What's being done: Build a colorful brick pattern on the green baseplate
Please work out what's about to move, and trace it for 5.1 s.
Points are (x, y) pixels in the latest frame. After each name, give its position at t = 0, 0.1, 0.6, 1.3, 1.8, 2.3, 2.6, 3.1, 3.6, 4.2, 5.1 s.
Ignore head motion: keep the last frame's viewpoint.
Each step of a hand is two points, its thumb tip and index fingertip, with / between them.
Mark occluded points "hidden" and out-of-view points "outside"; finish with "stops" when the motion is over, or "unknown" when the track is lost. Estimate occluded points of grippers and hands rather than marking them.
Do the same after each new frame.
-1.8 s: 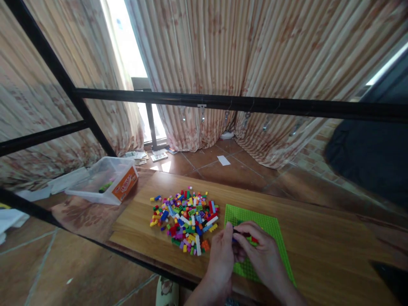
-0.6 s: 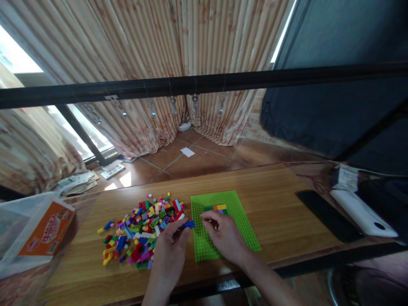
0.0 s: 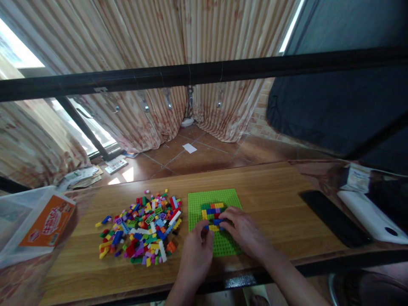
left hand: (212, 232)/(212, 224) (215, 233)/(215, 225) (219, 233)/(217, 224) (220, 233)/(216, 224) (220, 233)/(215, 224) (219, 232)/(215, 224) (220, 233)/(213, 223) (219, 230)/(217, 224) (218, 232)/(214, 224) (212, 245)/(212, 224) (237, 258)/(241, 260)
right hand: (221, 222)/(217, 222) (221, 222)/(217, 222) (225, 217)/(223, 221) (220, 217)/(221, 223) (220, 217)/(220, 221) (220, 216)/(222, 223) (220, 216)/(222, 223) (219, 218)/(221, 225) (219, 218)/(221, 225) (218, 217)/(222, 223) (185, 239)/(180, 240)

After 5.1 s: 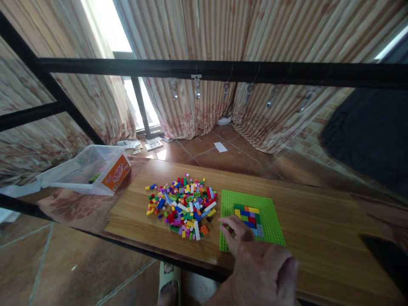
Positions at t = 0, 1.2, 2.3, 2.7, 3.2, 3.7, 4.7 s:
left hand: (292, 263)/(292, 267) (251, 243)/(245, 226) (257, 254)/(248, 231) (257, 254)/(250, 231) (257, 254)/(249, 231) (257, 257)/(252, 233) (272, 257)/(279, 257)
right hand: (219, 226)/(214, 225) (263, 213)/(255, 210) (255, 226)/(252, 221) (254, 225)/(252, 221) (257, 221)/(259, 220) (254, 222)/(258, 221) (201, 246)/(200, 222)

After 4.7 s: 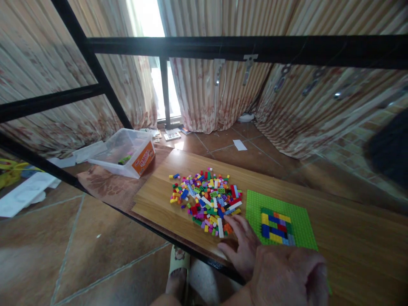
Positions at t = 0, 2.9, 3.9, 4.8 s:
left hand: (325, 276)/(332, 278) (293, 245)/(295, 236) (261, 240)/(261, 229) (268, 247)/(267, 229)
right hand: (224, 243)/(224, 219) (190, 205)/(188, 207) (297, 229)/(287, 223) (275, 228)/(266, 228)

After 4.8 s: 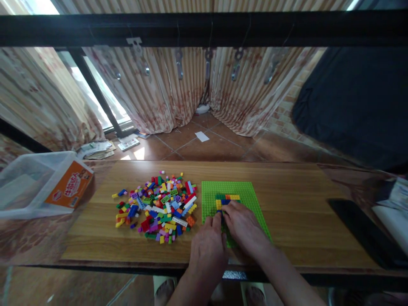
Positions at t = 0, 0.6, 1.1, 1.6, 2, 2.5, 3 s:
left hand: (222, 235)/(222, 217) (221, 236)/(224, 217) (221, 239)/(225, 219) (224, 238)/(225, 215) (222, 243)/(226, 213) (221, 235)/(226, 213) (219, 226)/(225, 211)
right hand: (226, 213)/(221, 215) (228, 214)/(221, 216) (229, 214)/(223, 215) (229, 213)/(223, 218) (244, 201)/(238, 199) (250, 203)/(245, 203) (251, 206)/(247, 203)

